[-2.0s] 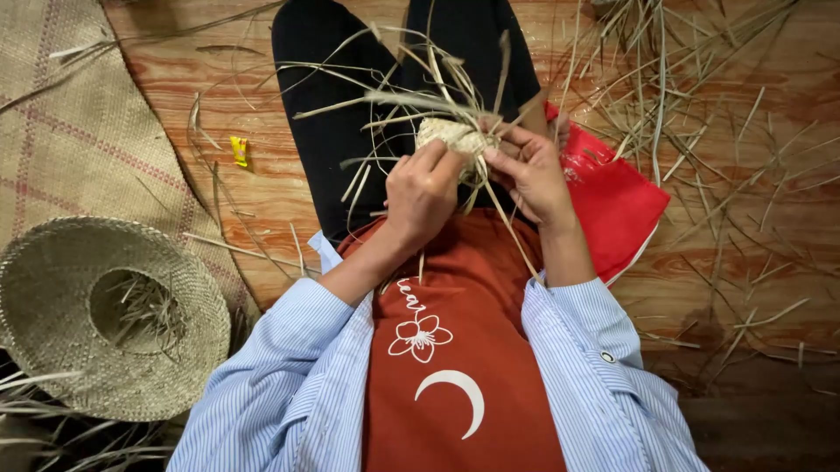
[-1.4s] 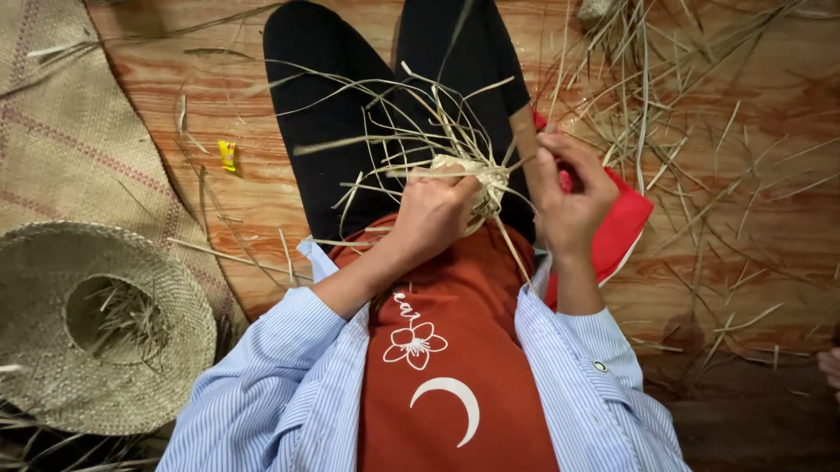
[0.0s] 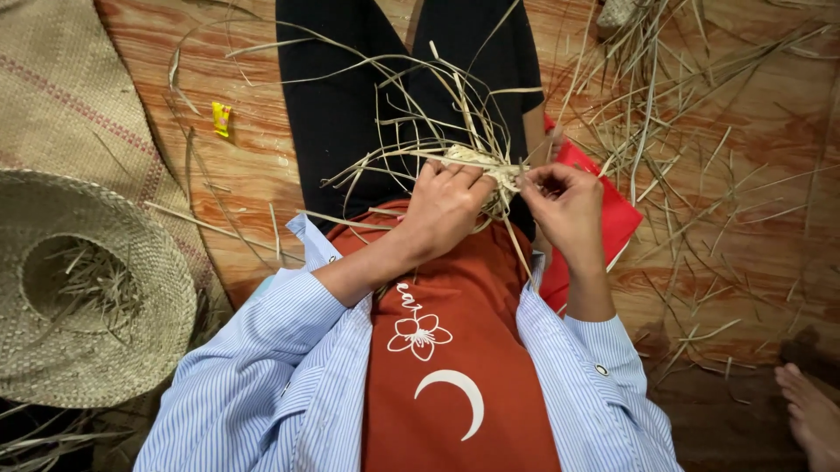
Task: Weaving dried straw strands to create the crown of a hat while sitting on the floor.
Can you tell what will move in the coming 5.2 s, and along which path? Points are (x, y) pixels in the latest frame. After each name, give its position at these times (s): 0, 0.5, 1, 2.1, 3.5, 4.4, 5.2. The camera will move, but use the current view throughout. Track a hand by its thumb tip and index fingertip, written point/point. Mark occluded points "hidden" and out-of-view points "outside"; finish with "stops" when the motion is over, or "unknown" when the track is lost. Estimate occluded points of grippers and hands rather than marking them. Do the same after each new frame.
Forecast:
left hand: (484, 187)/(489, 181) (485, 195)/(485, 194) (501, 208)/(505, 181) (485, 197)/(490, 189) (479, 200)/(485, 193) (472, 199)/(481, 193) (464, 180)/(476, 157)
right hand: (519, 185)/(522, 179) (514, 190)/(515, 189) (502, 225)/(505, 217) (518, 191)/(523, 184) (510, 187)/(514, 188) (504, 176)/(504, 174) (514, 176)/(513, 170)

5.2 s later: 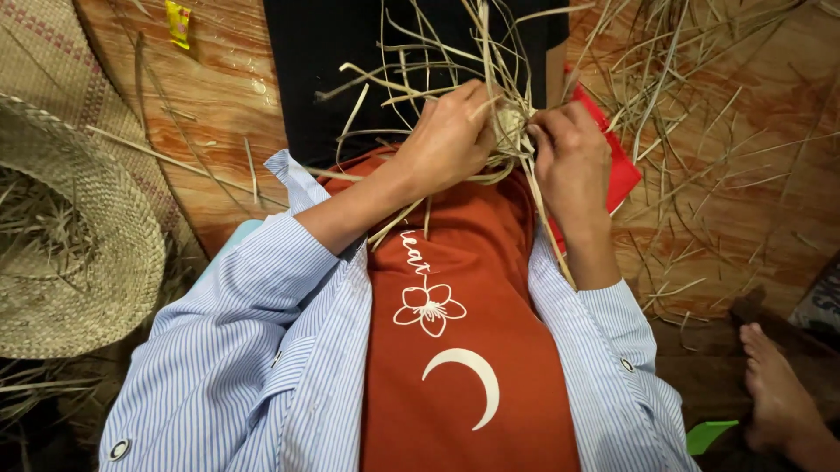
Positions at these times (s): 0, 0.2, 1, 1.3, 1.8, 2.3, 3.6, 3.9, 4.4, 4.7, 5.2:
small woven straw piece with loose strands: (507, 126) (510, 129) (507, 139) (509, 140) (506, 141) (505, 141) (525, 123) (495, 126) (484, 140) stops
left hand: (482, 127)/(499, 100) (497, 100)/(502, 91) (499, 126)/(507, 110) (501, 129)/(510, 111) (504, 129)/(509, 109) (503, 131)/(510, 111) (534, 124)/(550, 111) (549, 100)/(547, 80) (536, 106)/(533, 105) (535, 101)/(531, 100) (535, 96)/(528, 87)
right hand: (538, 127)/(537, 120) (540, 126)/(543, 120) (537, 141)/(536, 131) (536, 142)/(538, 132) (541, 139)/(535, 131) (530, 143)/(542, 141) (548, 126)/(569, 89) (535, 127)/(584, 84) (534, 122)/(546, 119) (531, 120)/(544, 122) (530, 127)/(536, 124)

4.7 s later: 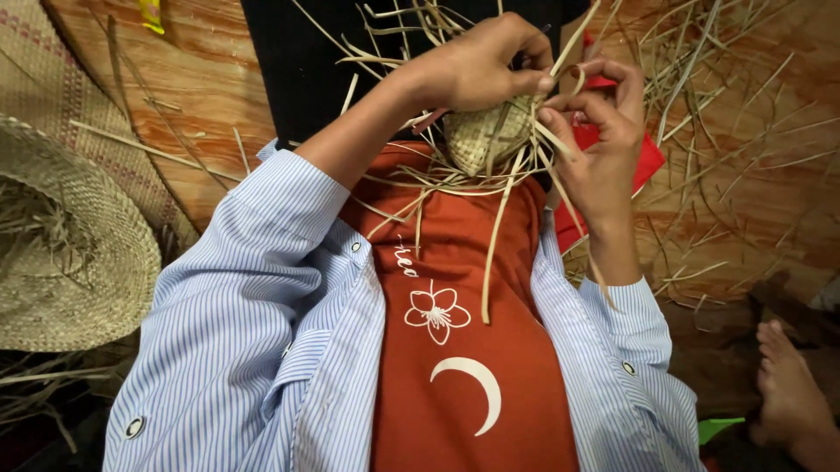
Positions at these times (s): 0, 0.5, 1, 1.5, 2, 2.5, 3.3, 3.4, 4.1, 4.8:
left hand: (541, 89)/(537, 88) (542, 83)/(534, 74) (536, 88)/(531, 84) (483, 139)/(527, 91) (502, 139)/(529, 95) (527, 115)/(542, 102) (527, 95)/(528, 93) (528, 94)/(530, 92) (535, 90)/(528, 95) (519, 82)/(510, 84)
right hand: (536, 109)/(550, 111) (536, 117)/(542, 113) (527, 110)/(533, 112) (561, 109)/(537, 114) (534, 137)/(545, 124) (523, 137)/(543, 111) (535, 111)/(534, 102) (531, 111)/(532, 102) (528, 106)/(531, 108) (525, 109)/(533, 104)

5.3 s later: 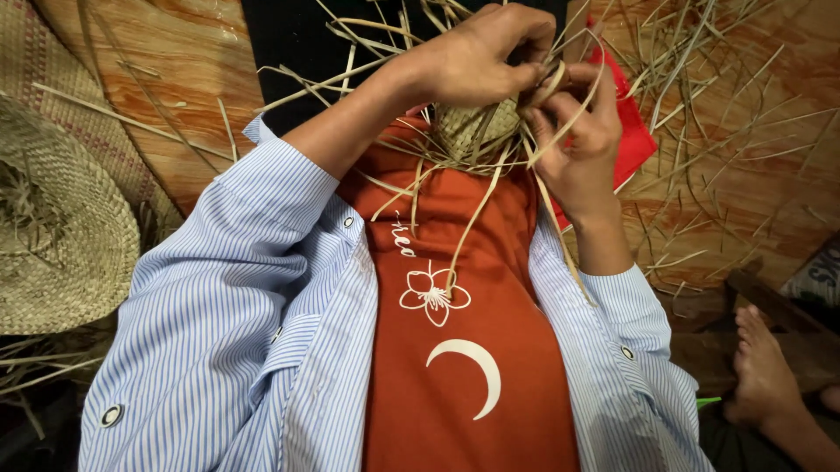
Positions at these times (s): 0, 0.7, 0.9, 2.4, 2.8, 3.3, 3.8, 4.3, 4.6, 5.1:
small woven straw piece with loose strands: (476, 125) (471, 127) (468, 127) (473, 126) (488, 133) (519, 108) outside outside outside outside
thin pink tool: hidden hidden hidden (419, 89) (423, 90) (435, 84) (454, 74) (491, 55) (469, 96) (403, 9)
left hand: (529, 71)/(525, 70) (526, 79)/(528, 73) (510, 109)/(537, 90) (509, 91)/(527, 46) (509, 97)/(530, 57) (532, 74)/(565, 45) outside unknown
right hand: (524, 109)/(530, 102) (522, 127)/(528, 116) (518, 123)/(522, 109) (510, 133)/(526, 115) (514, 205)/(520, 195) (567, 187)/(580, 163) outside (783, 11)/outside (674, 4)/outside outside

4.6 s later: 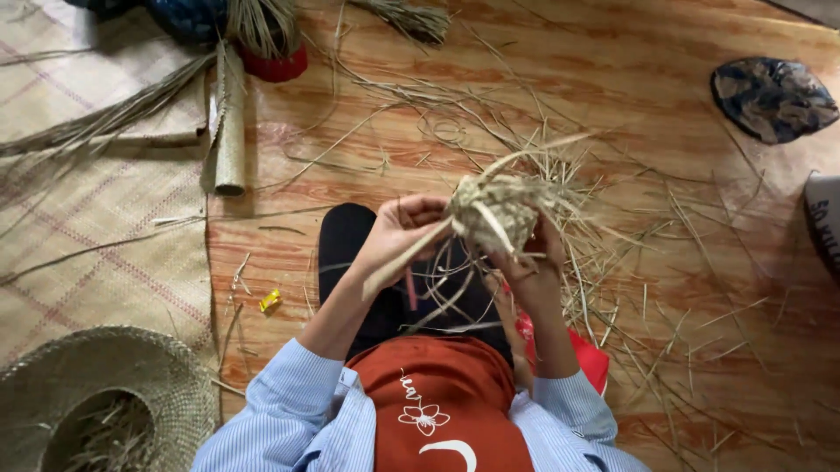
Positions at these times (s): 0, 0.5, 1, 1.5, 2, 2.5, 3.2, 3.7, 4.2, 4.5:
small woven straw piece with loose strands: (493, 214) (475, 231) (503, 223) (498, 226) (490, 238) (454, 213) (463, 242) (467, 276) (464, 270) (465, 267)
thin pink tool: (411, 287) (389, 272) (371, 259) hidden hidden hidden hidden hidden hidden hidden
left hand: (450, 221)/(452, 199) (474, 230)/(469, 224) (340, 165)/(374, 189) (361, 210)/(373, 216) (474, 230)/(479, 225) (459, 213)/(460, 212) (459, 268)/(463, 273) (450, 276)/(448, 267) (438, 276)/(438, 269) (441, 278)/(440, 270)
right hand: (483, 250)/(523, 203) (514, 246)/(485, 234) (526, 228)/(500, 224) (532, 232)/(508, 223) (526, 241)/(495, 240) (502, 261)/(505, 262) (468, 272)/(492, 233) (451, 294)/(469, 251) stops

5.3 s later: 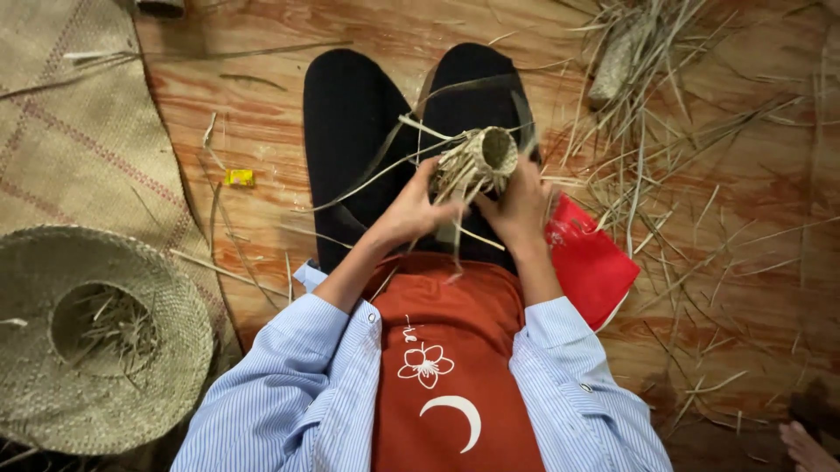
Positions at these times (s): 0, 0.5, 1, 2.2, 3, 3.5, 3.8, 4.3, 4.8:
small woven straw piece with loose strands: (480, 160) (472, 196) (499, 190) (478, 161) (494, 163) (513, 160) (499, 186) stops
left hand: (459, 200)/(445, 163) (391, 208)/(400, 206) (333, 152)/(330, 144) (461, 155)/(460, 149) (477, 182)/(476, 180) (472, 203)/(479, 152) (427, 132)/(427, 94) (466, 204)/(478, 203) (471, 202)/(494, 186)
right hand: (473, 201)/(499, 159) (549, 226)/(543, 209) (571, 216)/(575, 208) (597, 243)/(603, 242) (608, 202)/(617, 179) (527, 183)/(531, 182) (533, 191)/(529, 185) (509, 197)/(522, 187) (517, 201)/(526, 159)

